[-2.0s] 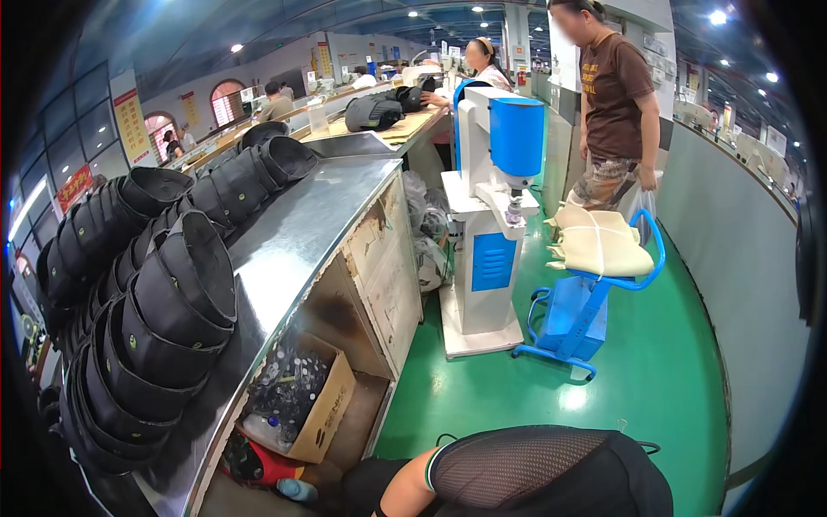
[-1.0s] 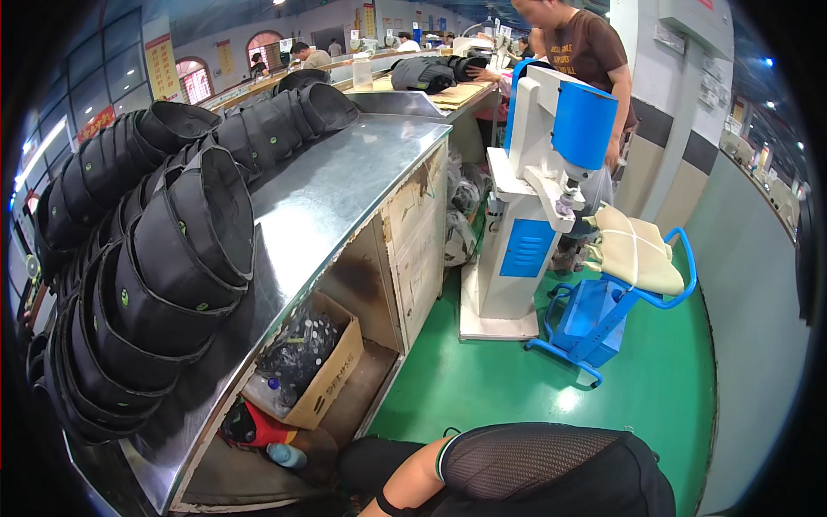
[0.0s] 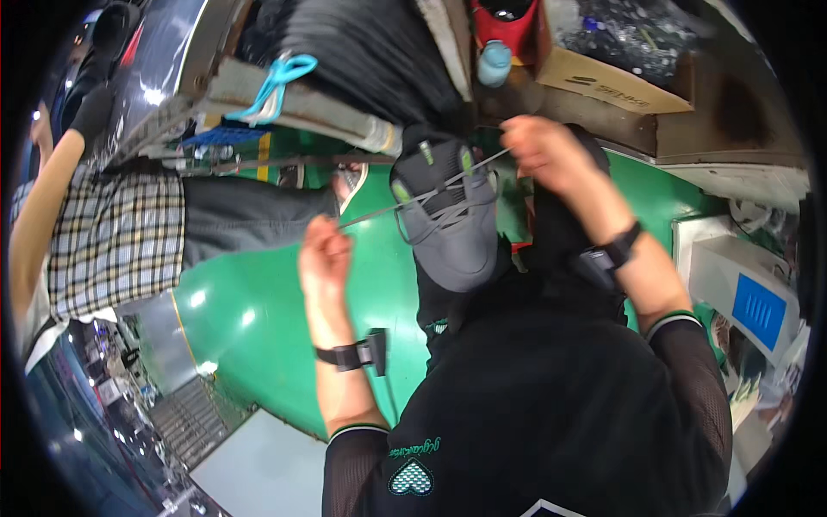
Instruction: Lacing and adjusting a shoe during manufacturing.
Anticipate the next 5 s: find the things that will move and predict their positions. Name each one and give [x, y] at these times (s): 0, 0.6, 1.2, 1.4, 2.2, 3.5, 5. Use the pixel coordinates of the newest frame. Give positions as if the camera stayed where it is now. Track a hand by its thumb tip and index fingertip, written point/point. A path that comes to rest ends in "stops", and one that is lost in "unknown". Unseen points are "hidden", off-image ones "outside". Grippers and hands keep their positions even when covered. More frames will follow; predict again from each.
grey shoe upper with green accents: [446, 213] [436, 207] [441, 199] [438, 199] [432, 203] [426, 222] [431, 231]
grey shoelace: [439, 207] [441, 205] [447, 201] [445, 203] [436, 205] [427, 222] hidden
left hand: [322, 224]/[319, 232] [430, 225]/[428, 216] [431, 216]/[428, 208] [439, 232]/[433, 226] [399, 234]/[389, 212] [379, 218]/[374, 223] [389, 182]/[391, 184]
right hand: [516, 131]/[503, 127] [477, 244]/[475, 234] [480, 212]/[476, 199] [462, 202]/[455, 186] [470, 188]/[478, 187] [471, 189]/[467, 182] [413, 187]/[419, 181]

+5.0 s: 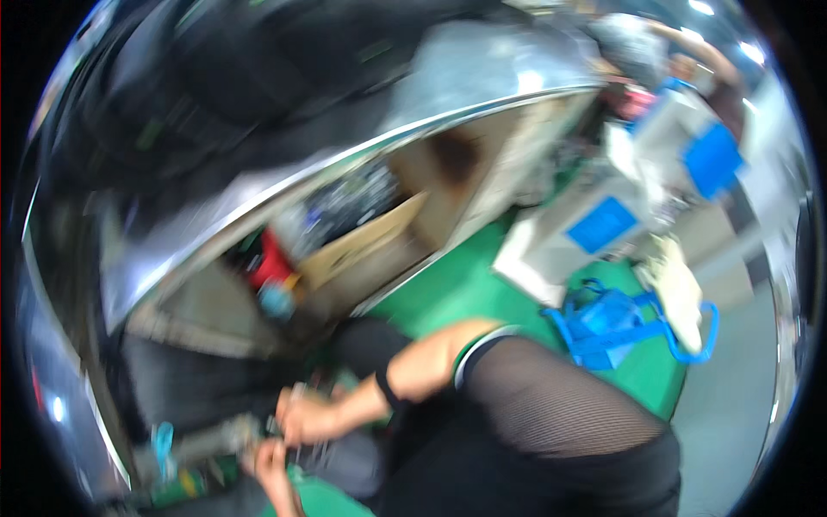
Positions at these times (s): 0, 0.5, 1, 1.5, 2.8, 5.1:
grey shoe upper with green accents: [333, 458] [331, 454] [329, 451] [322, 441] [318, 441] [337, 429]
grey shoelace: hidden hidden [323, 398] [316, 437] [314, 436] hidden
left hand: [279, 446]/[281, 446] [314, 449]/[274, 435] [270, 503]/[263, 498] [285, 447]/[288, 449] [282, 444]/[278, 452] [299, 418]/[286, 424]
right hand: [296, 439]/[296, 432] [283, 439]/[285, 443] [359, 305]/[351, 305] [315, 395]/[317, 394] [311, 395]/[295, 390] [302, 401]/[301, 395]

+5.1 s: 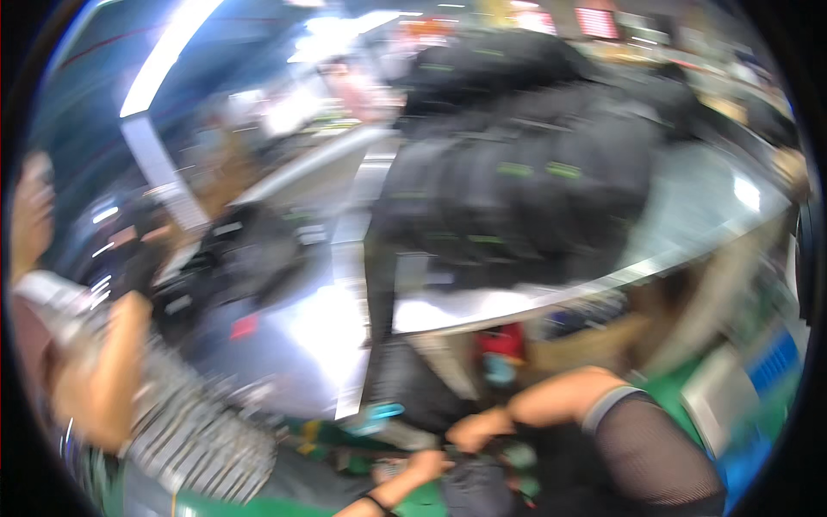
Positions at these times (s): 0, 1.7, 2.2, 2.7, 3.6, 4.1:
grey shoe upper with green accents: [476, 486] hidden hidden hidden [280, 291] [280, 291]
grey shoe upper with green accents: [597, 181] [597, 181] [596, 151] [670, 121] [476, 424] hidden
right hand: [462, 454]/[464, 451] [614, 247]/[630, 206] [591, 175]/[567, 186] [671, 140]/[658, 162] [482, 396]/[478, 401] [440, 450]/[450, 437]

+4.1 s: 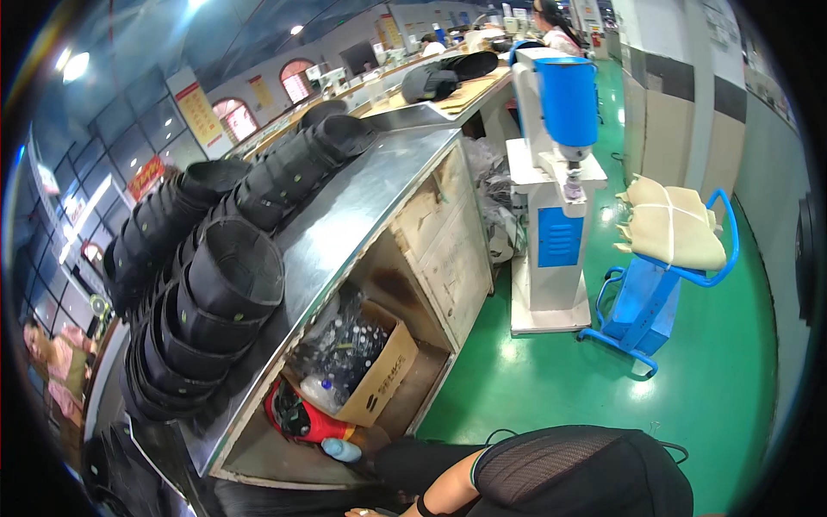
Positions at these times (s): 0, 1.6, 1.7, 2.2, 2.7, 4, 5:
grey shoelace: hidden hidden hidden [389, 460] [434, 417] [444, 510] [444, 516]
left hand: outside outside outside outside/[297, 500] [318, 485]/[314, 472] outside outside
right hand: outside/[344, 512] [303, 516]/[304, 511] outside [381, 409]/[381, 415] [418, 306]/[413, 303] [384, 509]/[388, 510] outside

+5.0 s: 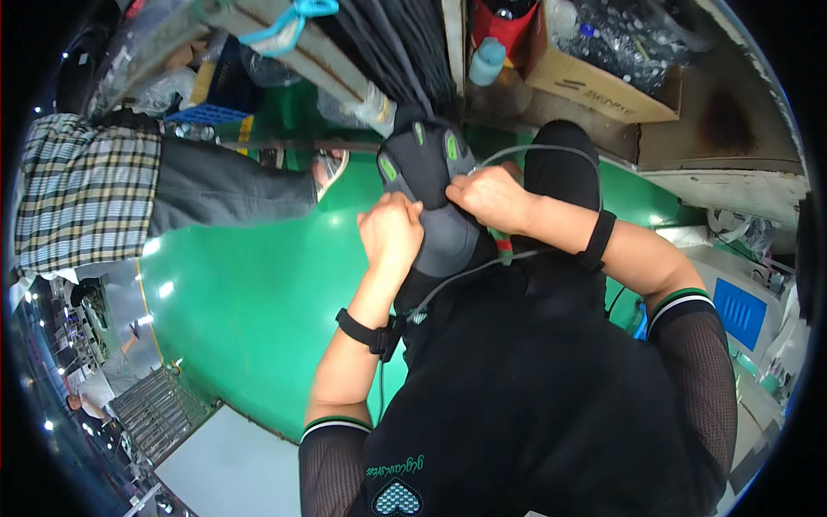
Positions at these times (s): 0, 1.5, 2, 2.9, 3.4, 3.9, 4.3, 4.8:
grey shoe upper with green accents: [433, 196] [434, 191] [439, 179] hidden hidden [427, 152] [418, 220] [435, 197]
grey shoelace: [504, 260] [554, 246] [552, 219] [544, 171] [528, 167] [538, 165] [536, 160] [533, 149]
left hand: [417, 205]/[405, 215] [423, 195]/[416, 190] [420, 205]/[410, 189] [392, 195]/[387, 191] [376, 181]/[376, 178] [412, 167]/[417, 161] [410, 242]/[417, 227] [470, 294]/[467, 254]
right hand: [468, 203]/[466, 198] [450, 189]/[450, 181] [451, 173]/[450, 174] [409, 175]/[407, 179] [396, 189]/[399, 190] [397, 209]/[399, 211] [399, 231]/[375, 224] unknown

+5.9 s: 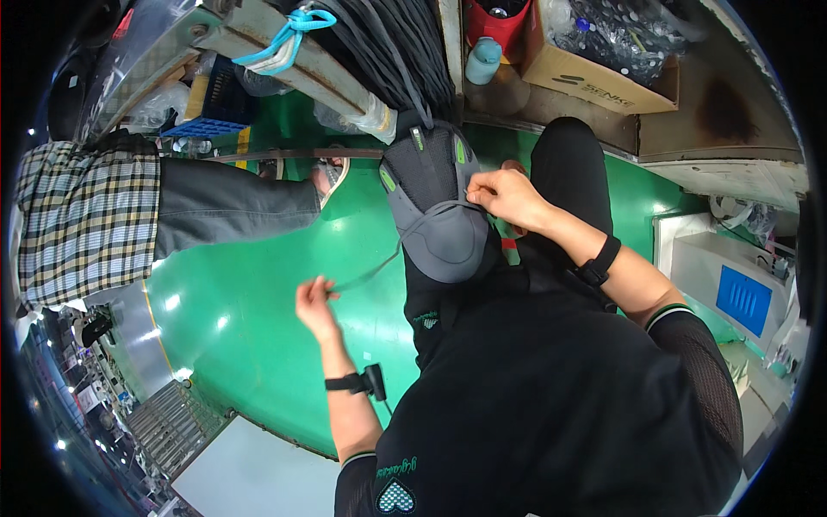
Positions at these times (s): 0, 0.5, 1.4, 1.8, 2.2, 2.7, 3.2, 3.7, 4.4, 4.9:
grey shoe upper with green accents: [437, 204] [441, 198] [450, 197] [451, 198] [450, 228] [423, 215] [441, 201] [437, 204] [453, 200] [456, 192]
grey shoelace: [437, 209] [439, 205] hidden hidden hidden [419, 208] [442, 204] [436, 206] [453, 195] [427, 89]
left hand: [320, 278]/[317, 277] [405, 210]/[402, 212] [432, 191]/[422, 173] [440, 162]/[433, 158] [426, 156]/[424, 148] [245, 360]/[248, 359] [403, 203]/[399, 209] [401, 204]/[396, 209] [419, 204]/[416, 191] [420, 171]/[412, 168]
right hand: [472, 195]/[477, 198] [479, 189]/[477, 183] [488, 174]/[484, 157] [468, 162]/[475, 160] [456, 143]/[461, 153] [686, 103]/[675, 86] [480, 178]/[481, 178] [465, 181]/[465, 174] [487, 176]/[483, 164] [453, 175]/[457, 179]

